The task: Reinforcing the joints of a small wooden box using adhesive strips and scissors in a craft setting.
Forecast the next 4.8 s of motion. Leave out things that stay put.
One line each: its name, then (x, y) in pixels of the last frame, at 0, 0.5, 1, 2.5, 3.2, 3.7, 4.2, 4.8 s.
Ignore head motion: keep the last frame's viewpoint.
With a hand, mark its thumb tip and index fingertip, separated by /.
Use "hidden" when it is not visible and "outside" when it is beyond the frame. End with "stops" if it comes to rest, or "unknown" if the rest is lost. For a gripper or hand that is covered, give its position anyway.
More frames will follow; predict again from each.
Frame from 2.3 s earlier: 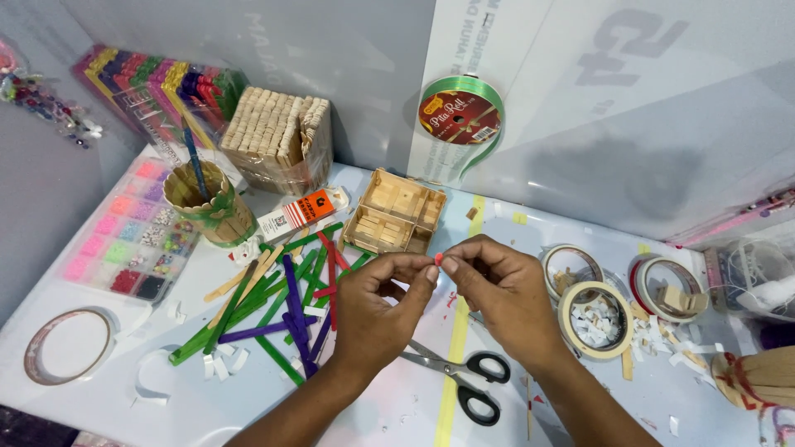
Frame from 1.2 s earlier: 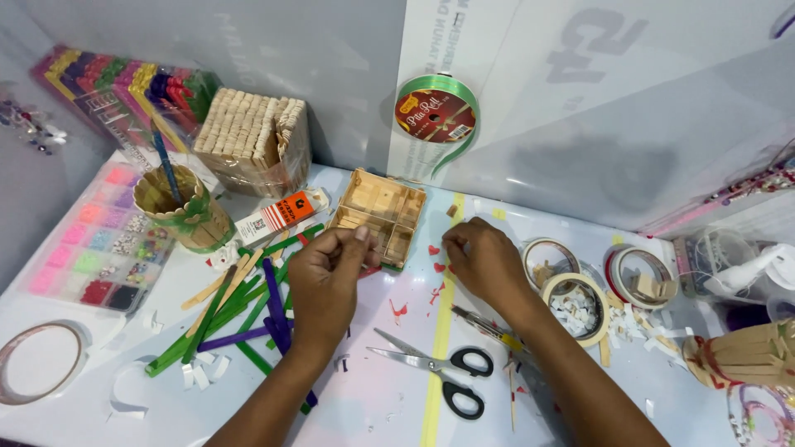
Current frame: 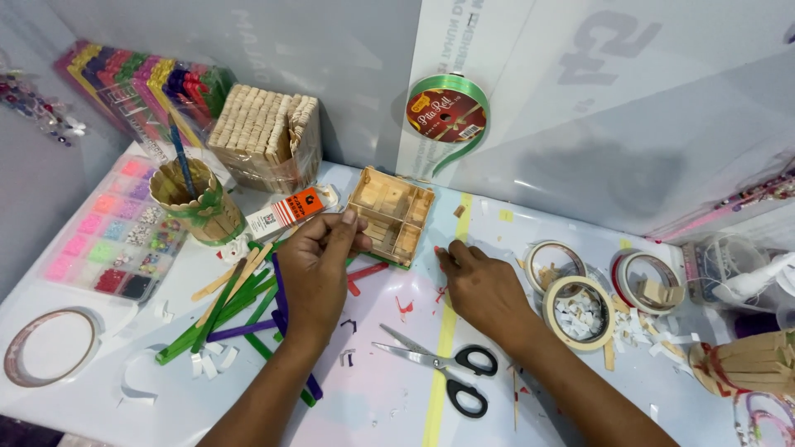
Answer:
small red heart cutout: hidden hidden hidden (439, 246) (461, 245) (456, 242) (445, 236) (447, 234)
left hand: (351, 212)/(365, 225) (354, 213)/(367, 228) (354, 213)/(369, 227) (396, 248)/(397, 241) (396, 253)/(401, 239) (394, 254)/(396, 238) (394, 251)/(396, 238) (348, 229)/(365, 215)
right hand: (455, 271)/(443, 259) (453, 268)/(443, 255) (456, 271)/(437, 255) (444, 254)/(442, 241) (474, 243)/(460, 238) (475, 272)/(456, 251) (466, 263)/(446, 246) (469, 261)/(445, 240)

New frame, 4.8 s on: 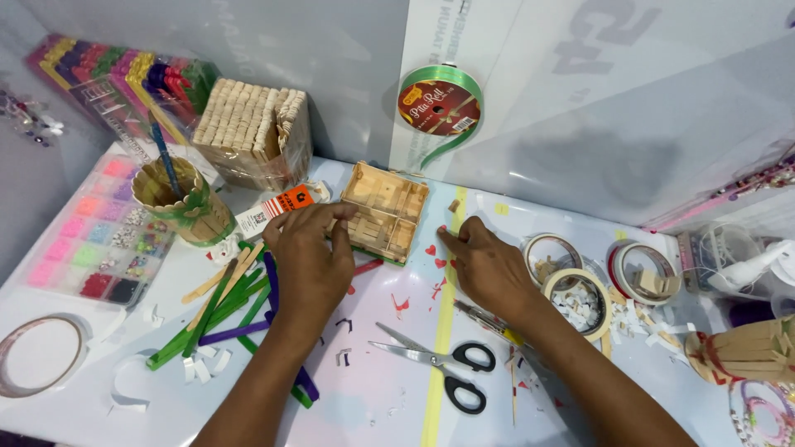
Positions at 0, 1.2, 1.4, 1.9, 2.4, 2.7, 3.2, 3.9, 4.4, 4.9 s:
small red heart cutout: hidden hidden hidden (459, 249) (460, 249) (461, 249) (461, 249) (444, 242) (440, 240) (436, 239)
left hand: (339, 227)/(357, 213) (344, 229)/(363, 219) (345, 230)/(361, 217) (348, 230)/(363, 220) (352, 234)/(363, 223) (354, 236)/(365, 225) (355, 235)/(364, 227) stops
right hand: (464, 257)/(440, 235) (459, 257)/(440, 234) (463, 257)/(441, 237) (484, 266)/(460, 241) (466, 269)/(445, 243) (459, 278)/(444, 244) (486, 271)/(470, 250) (452, 261)/(443, 249) (444, 246)/(437, 238) (438, 235)/(430, 228)

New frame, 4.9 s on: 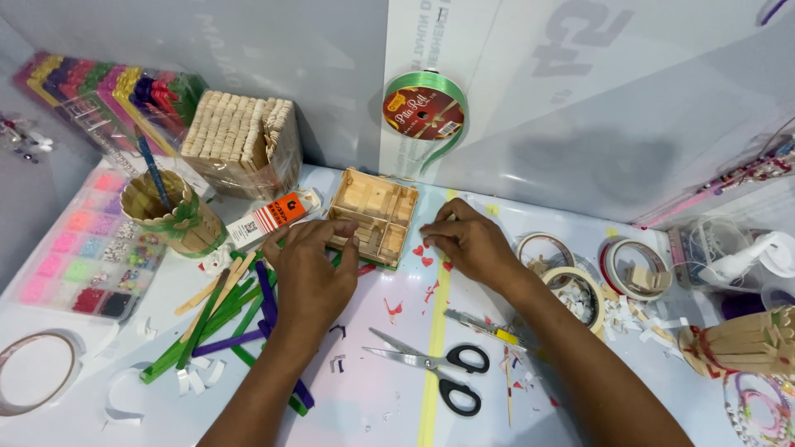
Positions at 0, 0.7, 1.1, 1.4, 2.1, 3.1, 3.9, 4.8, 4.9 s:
wooden popsicle-stick box with compartments: (370, 217) (370, 217) (370, 217) (368, 220) (410, 233) (407, 225) (373, 213) (366, 188) (364, 187)
left hand: (351, 242)/(353, 235) (328, 229)/(335, 219) (333, 233)/(342, 221) (333, 233)/(343, 222) (391, 261)/(391, 256) (376, 244)/(371, 257) (332, 213)/(344, 230) (289, 207)/(312, 204) (288, 208)/(309, 203)
right hand: (430, 238)/(421, 232) (446, 263)/(437, 239) (442, 251)/(433, 231) (418, 236)/(400, 219) (433, 249)/(428, 241) (446, 229)/(449, 234) (424, 258)/(418, 252) stops

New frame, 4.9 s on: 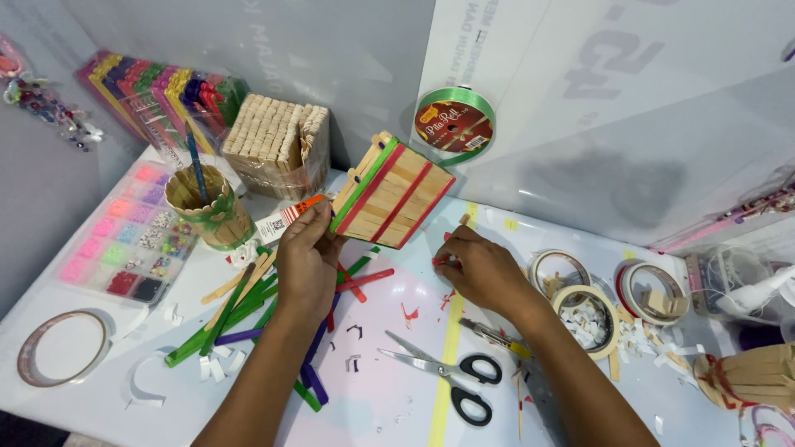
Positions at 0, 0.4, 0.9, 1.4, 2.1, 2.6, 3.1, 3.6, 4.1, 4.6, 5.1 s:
wooden popsicle-stick box with compartments: (391, 192) (394, 203) (425, 242) (418, 252) stops
small red heart cutout: (439, 261) (437, 261) (460, 275) (423, 252) (418, 249) (419, 250) (418, 251) (416, 250) (418, 252) (414, 259) (414, 258)
left hand: (319, 207)/(338, 204) (331, 214)/(346, 215) (394, 233)/(396, 254) (403, 243)/(400, 271) (398, 238)/(401, 262) (400, 237)/(401, 262) (401, 235)/(404, 257) (401, 236)/(401, 262) (402, 238)/(405, 260) (417, 265)/(413, 260) (410, 260)/(409, 255)
right hand: (444, 271)/(440, 261) (444, 270)/(442, 263) (463, 272)/(457, 269) (433, 256)/(427, 254) (431, 253)/(424, 247) (432, 255)/(425, 247) (430, 254)/(423, 246) (429, 250)/(424, 241) (430, 253)/(423, 246) (422, 258)/(423, 262) (424, 261)/(421, 258)

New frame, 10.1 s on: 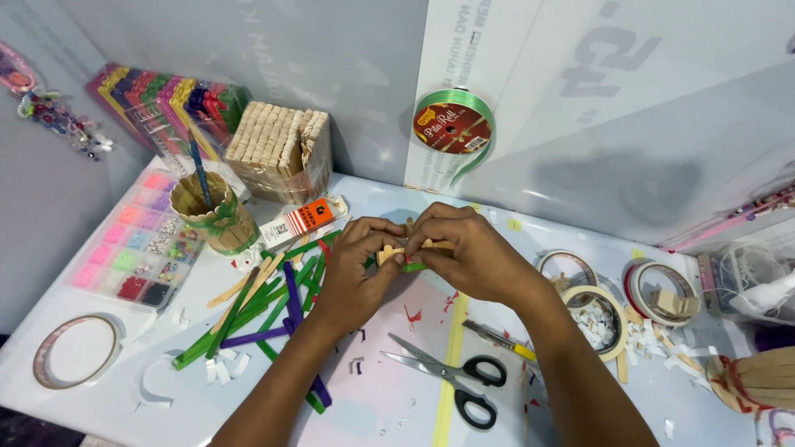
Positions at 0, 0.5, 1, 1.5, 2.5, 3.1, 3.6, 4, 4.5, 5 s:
wooden popsicle-stick box with compartments: (409, 247) (408, 247) (409, 247) (408, 247) (405, 245) (404, 233) (401, 233) (397, 232) (394, 232) (388, 232)
left hand: (403, 254)/(406, 257) (407, 258)/(405, 257) (407, 258)/(404, 257) (402, 254)/(400, 255) (398, 252)/(394, 256) (383, 247)/(369, 195) (343, 218)/(360, 195) (336, 215)/(359, 192) (331, 216)/(354, 191) (327, 218)/(351, 191)
right hand: (414, 258)/(406, 257) (415, 254)/(408, 253) (416, 253)/(409, 251) (431, 231)/(416, 233) (408, 259)/(399, 246) (426, 258)/(423, 255) (441, 263)/(436, 256) (436, 267)/(429, 260) (432, 267)/(424, 262) (426, 266)/(420, 261)

